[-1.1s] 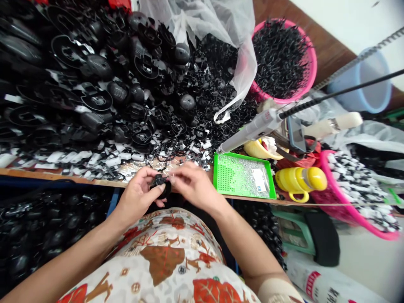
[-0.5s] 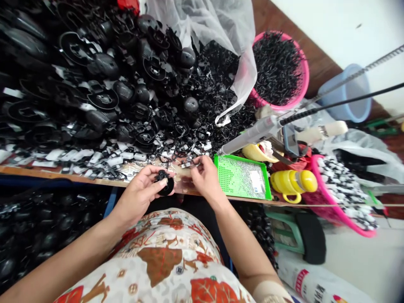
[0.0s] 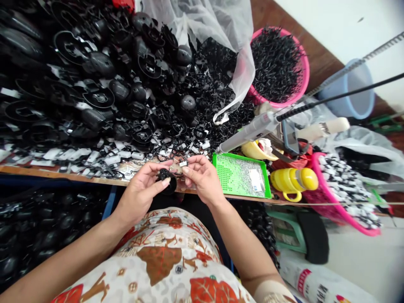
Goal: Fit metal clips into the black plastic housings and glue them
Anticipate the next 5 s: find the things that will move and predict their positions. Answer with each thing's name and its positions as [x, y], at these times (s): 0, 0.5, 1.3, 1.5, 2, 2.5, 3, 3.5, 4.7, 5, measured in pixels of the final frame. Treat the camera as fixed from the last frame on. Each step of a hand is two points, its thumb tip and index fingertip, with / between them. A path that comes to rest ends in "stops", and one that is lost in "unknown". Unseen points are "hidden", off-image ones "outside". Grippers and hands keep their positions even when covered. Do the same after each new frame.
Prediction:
round black plastic housing: [167, 181] [171, 181] [175, 190] [175, 191] [174, 190] [174, 190] [172, 195] [175, 187] [174, 182] [171, 184]
small metal clip: [177, 169] [179, 175] [175, 181] [175, 182] [174, 184] [174, 182] [173, 191] [175, 184] [174, 179] [172, 182]
left hand: [171, 179]/[166, 171] [177, 182]/[176, 174] [181, 186]/[175, 180] [184, 190]/[178, 183] [179, 190]/[176, 184] [183, 189]/[176, 182] [172, 181]/[171, 183] [178, 173]/[175, 173] [178, 168]/[175, 170] [176, 170]/[172, 172]
right hand: [186, 166]/[191, 162] [185, 179]/[183, 175] [182, 174]/[187, 185] [182, 176]/[188, 186] [181, 178]/[187, 188] [181, 176]/[188, 187] [176, 179]/[183, 189] [231, 149]/[233, 154] [185, 189]/[183, 184] [186, 173]/[182, 175]

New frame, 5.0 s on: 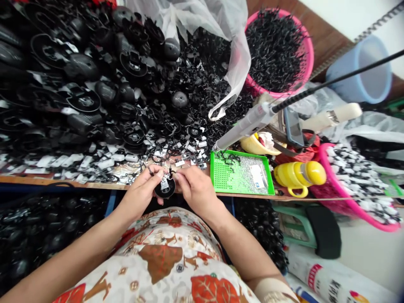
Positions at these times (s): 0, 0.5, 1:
round black plastic housing: [165, 186] [158, 185] [151, 179]
small metal clip: [165, 183] [158, 182] [149, 176]
left hand: [168, 171]/[166, 173] [159, 169]/[158, 171] [148, 163]/[150, 166]
right hand: [179, 174]/[177, 176] [164, 181]/[166, 185] [184, 166]/[180, 161]

